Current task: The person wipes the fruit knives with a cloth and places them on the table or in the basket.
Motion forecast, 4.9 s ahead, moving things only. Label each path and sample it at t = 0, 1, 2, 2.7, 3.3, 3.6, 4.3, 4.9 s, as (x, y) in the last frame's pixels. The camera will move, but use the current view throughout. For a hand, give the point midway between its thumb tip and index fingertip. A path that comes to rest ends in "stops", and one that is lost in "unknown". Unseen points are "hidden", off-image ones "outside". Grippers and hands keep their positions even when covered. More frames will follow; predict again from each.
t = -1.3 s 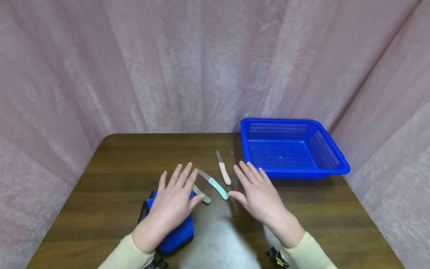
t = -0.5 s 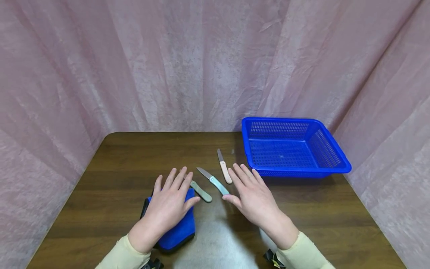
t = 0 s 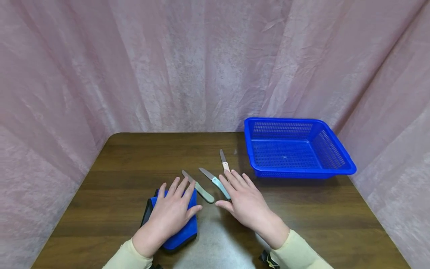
blue cloth with dark trim: (173, 223) (173, 223) (173, 223) (170, 220) (168, 219) (168, 217) (170, 209) (176, 192)
green-handled fruit knife: (198, 187) (198, 187) (198, 187) (198, 187) (197, 187) (197, 186) (205, 184) (213, 170)
left hand: (196, 193) (195, 202) (192, 202) (187, 205) (183, 204) (182, 202) (177, 190) (184, 175)
right hand: (216, 188) (210, 194) (206, 190) (204, 193) (202, 193) (203, 192) (211, 189) (218, 175)

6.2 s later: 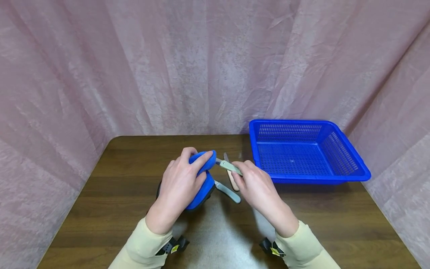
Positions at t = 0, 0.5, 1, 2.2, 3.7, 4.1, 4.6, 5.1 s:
blue cloth with dark trim: (199, 183) (198, 180) (202, 179) (203, 183) (195, 179) (191, 177) (191, 176) (199, 181)
left hand: (207, 161) (204, 158) (211, 157) (215, 165) (204, 159) (200, 157) (200, 156) (208, 161)

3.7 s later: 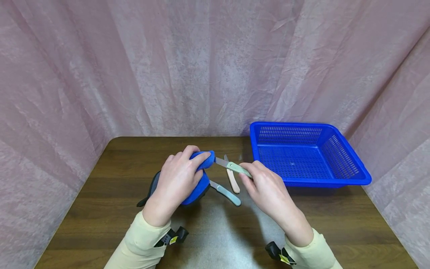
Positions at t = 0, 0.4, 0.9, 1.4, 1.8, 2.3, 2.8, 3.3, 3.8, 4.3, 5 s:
blue cloth with dark trim: (196, 181) (192, 179) (192, 178) (200, 182) (203, 185) (206, 187) (204, 186) (200, 184) (196, 181) (193, 179) (188, 177)
left hand: (205, 161) (201, 158) (201, 157) (209, 163) (214, 166) (218, 168) (216, 168) (212, 166) (207, 163) (203, 160) (197, 157)

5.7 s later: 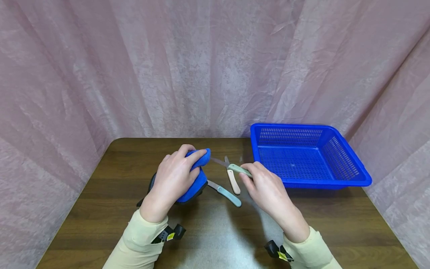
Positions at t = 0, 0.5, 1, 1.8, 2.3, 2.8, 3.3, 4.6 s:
blue cloth with dark trim: (191, 178) (192, 179) (192, 178) (197, 181) (205, 187) (208, 190) (207, 190) (200, 185)
left hand: (201, 158) (202, 158) (202, 159) (207, 162) (217, 169) (220, 171) (220, 172) (210, 167)

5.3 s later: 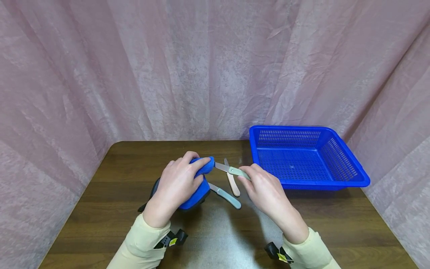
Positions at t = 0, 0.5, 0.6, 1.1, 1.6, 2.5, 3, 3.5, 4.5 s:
blue cloth with dark trim: (195, 184) (192, 182) (192, 182) (190, 180) (200, 185) (207, 191) (205, 191) (203, 189) (198, 186)
left hand: (204, 166) (202, 164) (201, 163) (199, 162) (211, 167) (219, 173) (218, 173) (215, 172) (209, 169)

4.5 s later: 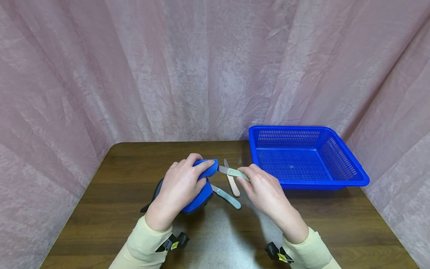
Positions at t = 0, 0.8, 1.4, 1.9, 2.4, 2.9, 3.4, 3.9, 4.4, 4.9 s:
blue cloth with dark trim: (198, 187) (192, 183) (190, 182) (181, 185) (174, 191) (169, 197) (167, 198) (168, 197) (170, 196) (172, 196)
green-handled fruit knife: (231, 172) (232, 171) (232, 171) (234, 171) (243, 172) (259, 168) (268, 162) (274, 158) stops
left hand: (208, 169) (202, 165) (199, 163) (191, 166) (184, 172) (179, 177) (177, 178) (178, 176) (180, 176) (182, 175)
right hand: (235, 176) (235, 175) (235, 175) (239, 175) (248, 175) (262, 172) (271, 167) (277, 163) (274, 163) (271, 162)

